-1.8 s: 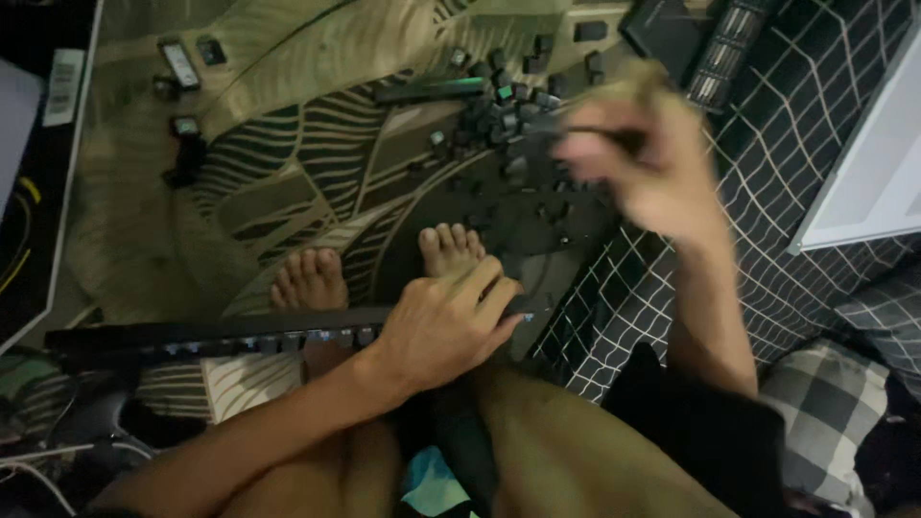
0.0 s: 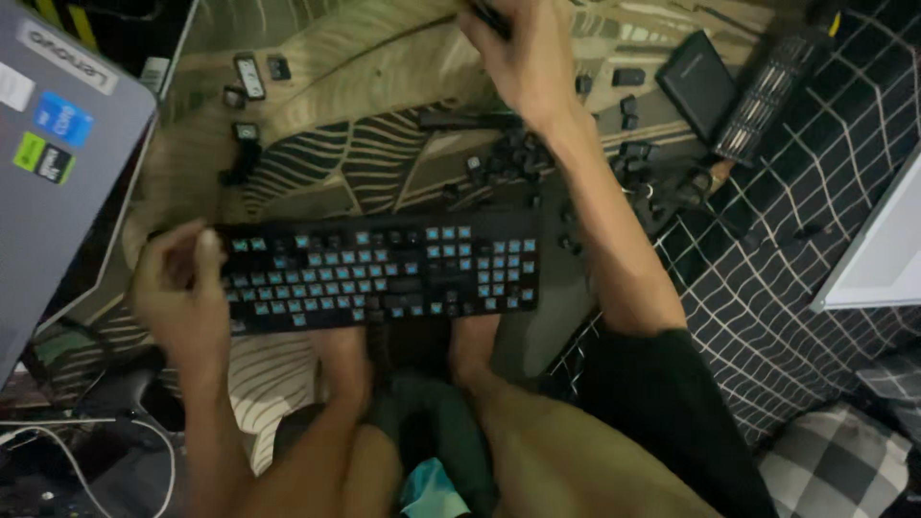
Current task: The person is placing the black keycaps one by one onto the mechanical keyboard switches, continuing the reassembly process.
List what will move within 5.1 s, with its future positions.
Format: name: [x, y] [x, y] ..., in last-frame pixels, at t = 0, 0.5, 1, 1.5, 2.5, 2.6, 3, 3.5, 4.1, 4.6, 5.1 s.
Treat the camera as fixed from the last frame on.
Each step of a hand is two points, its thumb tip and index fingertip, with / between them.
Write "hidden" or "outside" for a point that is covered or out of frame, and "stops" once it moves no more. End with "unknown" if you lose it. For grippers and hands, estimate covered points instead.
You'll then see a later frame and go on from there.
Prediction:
thin black precision screwdriver: hidden hidden [521, 33] [501, 258] [495, 289] [498, 285] [499, 281] [503, 285] [528, 279] [567, 289] [576, 314]
left hand: [203, 237]/[199, 228] [161, 278]/[155, 268] [169, 292]/[170, 297] [193, 278]/[174, 280] [455, 282]/[464, 278] [449, 266]/[459, 264] [444, 254]/[456, 252] [452, 263]/[462, 260] [471, 251]/[479, 244] [470, 241]/[489, 235] [450, 222]/[463, 220]

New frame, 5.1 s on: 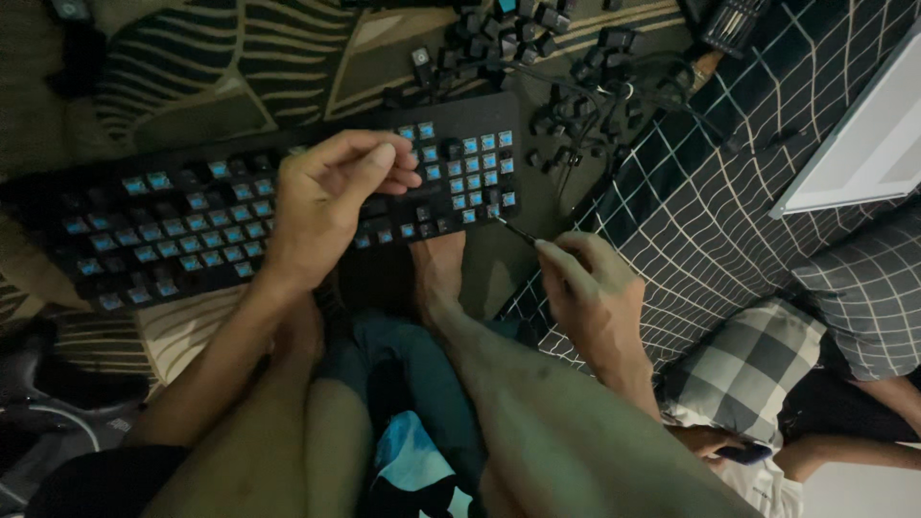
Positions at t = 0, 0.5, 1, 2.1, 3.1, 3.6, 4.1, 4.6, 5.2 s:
thin black precision screwdriver: [547, 250] [542, 251] [540, 252] [552, 322] [567, 273] [543, 254] [537, 248] [520, 244] [513, 237]
left hand: [391, 149]/[408, 145] [394, 154]/[410, 154] [418, 183]/[425, 169] [497, 270]/[503, 274] [511, 258]/[520, 246] [511, 232]/[514, 242] [503, 227]/[512, 238] [499, 224]/[512, 237] [496, 221]/[500, 229]
right hand: [544, 254]/[542, 247] [536, 255]/[531, 247] [537, 256]/[533, 255] [555, 328]/[553, 316] [566, 276]/[565, 270] [534, 259]/[535, 251] [528, 255]/[526, 241] [509, 262]/[517, 251] [529, 250]/[526, 260]

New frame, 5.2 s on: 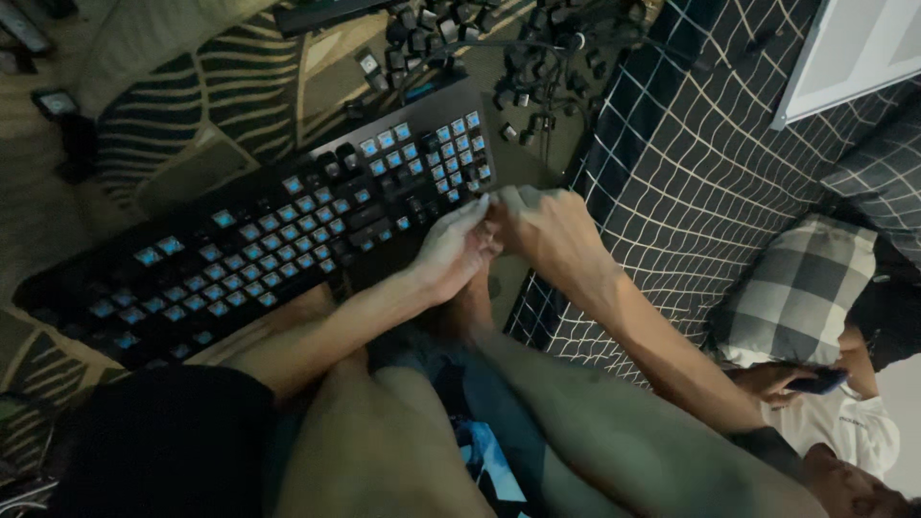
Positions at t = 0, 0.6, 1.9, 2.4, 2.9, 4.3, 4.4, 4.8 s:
black mechanical keyboard with blue switches: [273, 224] [273, 224] [273, 224] [273, 224] [273, 224] [293, 229] [290, 254] [289, 277]
thin black precision screwdriver: [504, 210] [509, 218] [505, 205] [498, 202] [508, 215] [543, 135] [549, 130] [503, 162]
right hand: [521, 218]/[522, 230] [510, 221]/[507, 222] [518, 222]/[526, 242] [511, 213]/[512, 216] [498, 224]/[516, 220] [506, 145]/[534, 151] [504, 129]/[524, 127] [497, 168]/[498, 160]

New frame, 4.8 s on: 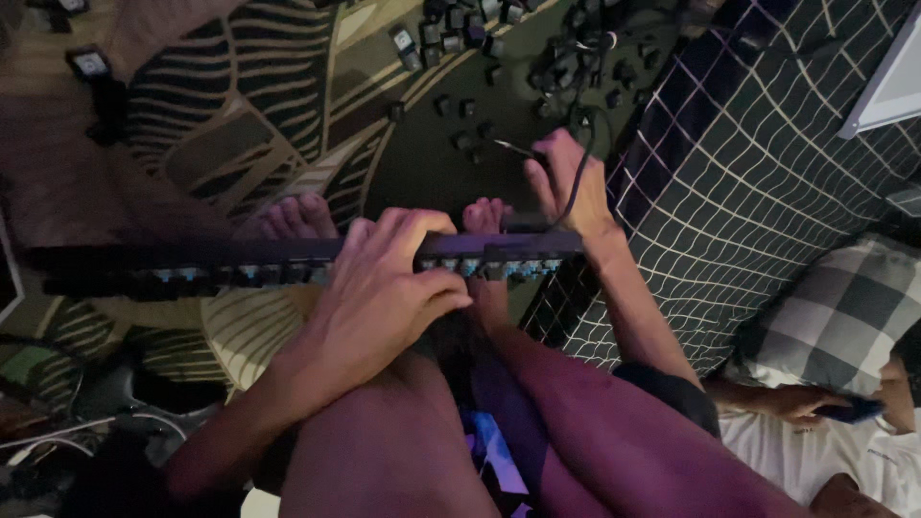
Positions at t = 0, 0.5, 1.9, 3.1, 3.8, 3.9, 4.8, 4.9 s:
black mechanical keyboard with blue switches: [309, 262] [312, 274] [300, 276] [260, 263] [280, 214] [277, 208] [281, 179] [281, 179]
thin black precision screwdriver: [538, 157] [524, 149] [380, 92] hidden [550, 166] [546, 173] [541, 203] [531, 205]
left hand: [468, 300]/[458, 293] [464, 335]/[452, 322] [462, 333]/[452, 318] [422, 287]/[413, 279] [394, 168]/[392, 163] [390, 157]/[385, 152] [427, 152]/[429, 153] [443, 152]/[447, 144]
right hand: [531, 163]/[533, 154] [503, 138]/[507, 123] [376, 105]/[386, 89] [371, 33]/[386, 51] [545, 163]/[532, 148] [555, 181]/[541, 170] [547, 211]/[534, 189] [541, 215]/[530, 191]

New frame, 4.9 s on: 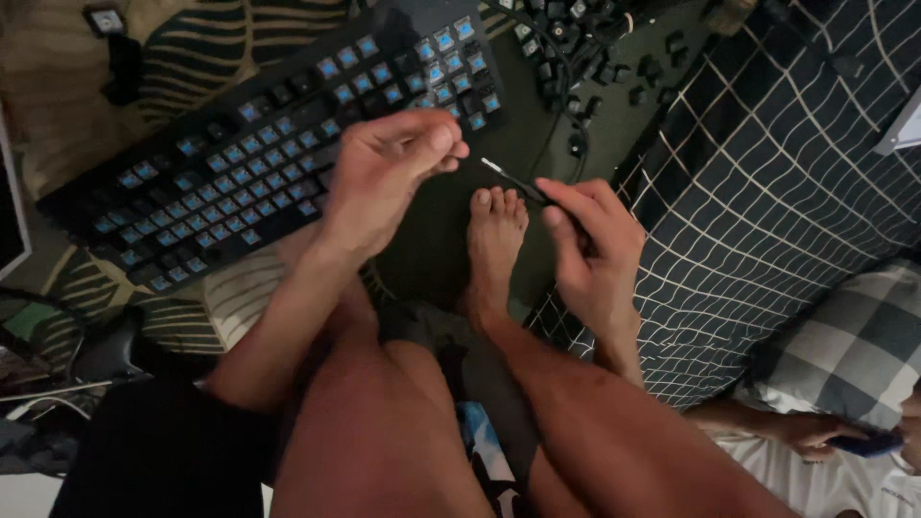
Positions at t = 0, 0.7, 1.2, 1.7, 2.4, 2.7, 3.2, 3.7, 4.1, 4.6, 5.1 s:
black mechanical keyboard with blue switches: [281, 150] [281, 150] [281, 150] [281, 150] [309, 157] [312, 165] [271, 153] [202, 131] [212, 144] [272, 137] [290, 144]
thin black precision screwdriver: [538, 196] [543, 197] [544, 201] [545, 200] [603, 189] [617, 181] [618, 164] [587, 158] [465, 177] [601, 100] [548, 78]
left hand: [450, 134]/[456, 127] [482, 149]/[489, 144] [490, 160]/[494, 154] [479, 159]/[500, 162] [465, 188]/[441, 20] [442, 189]/[469, 40] [367, 232]/[339, 18] [319, 221]/outside [331, 225]/outside [399, 188]/outside [414, 173]/outside
right hand: [548, 207]/[537, 181] [550, 204]/[545, 181] [557, 210]/[553, 188] [562, 208]/[557, 185] [601, 193]/[609, 174] [615, 187]/[621, 167] [619, 169]/[622, 151] [585, 168]/[589, 146] [460, 180]/[449, 168] [610, 120]/[579, 111] [554, 85]/[533, 109]

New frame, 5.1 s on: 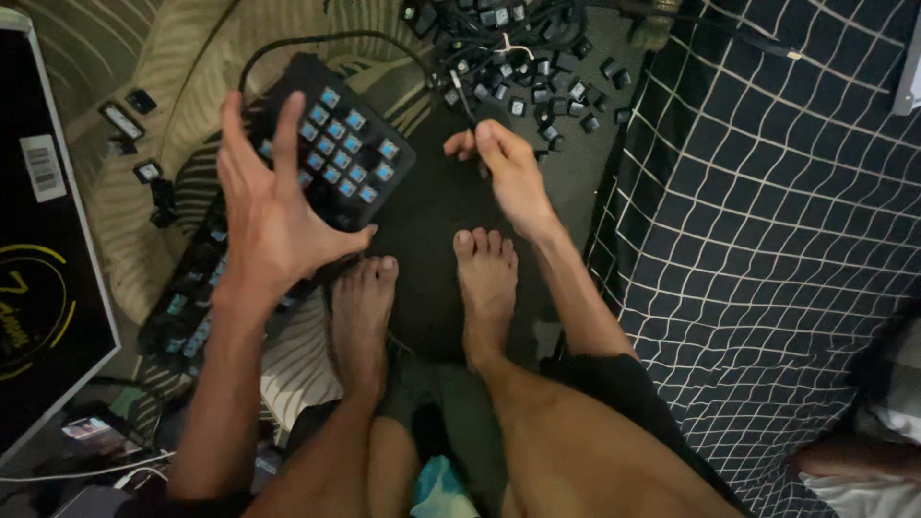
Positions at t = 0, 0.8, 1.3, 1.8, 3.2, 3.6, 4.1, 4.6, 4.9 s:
black mechanical keyboard with blue switches: [266, 223] [284, 225] [277, 226] [274, 227] [256, 240] stops
thin black precision screwdriver: [472, 124] [452, 129] [511, 150] [525, 135] [430, 145] [438, 161] [449, 165] [444, 168] [442, 170]
left hand: [369, 227]/[294, 97] [380, 149]/[298, 69] [315, 108]/[304, 96] [325, 112]/[312, 85] [374, 143]/[371, 122] [383, 161]/[388, 136] [394, 158]/[399, 151] [396, 158]/[390, 155] [395, 155]/[386, 163]
right hand: [479, 128]/[468, 152] [458, 129]/[449, 151] [514, 134]/[503, 159] [534, 140]/[527, 158] [433, 144]/[424, 134] [448, 166]/[440, 161] [449, 172]/[448, 167] stops

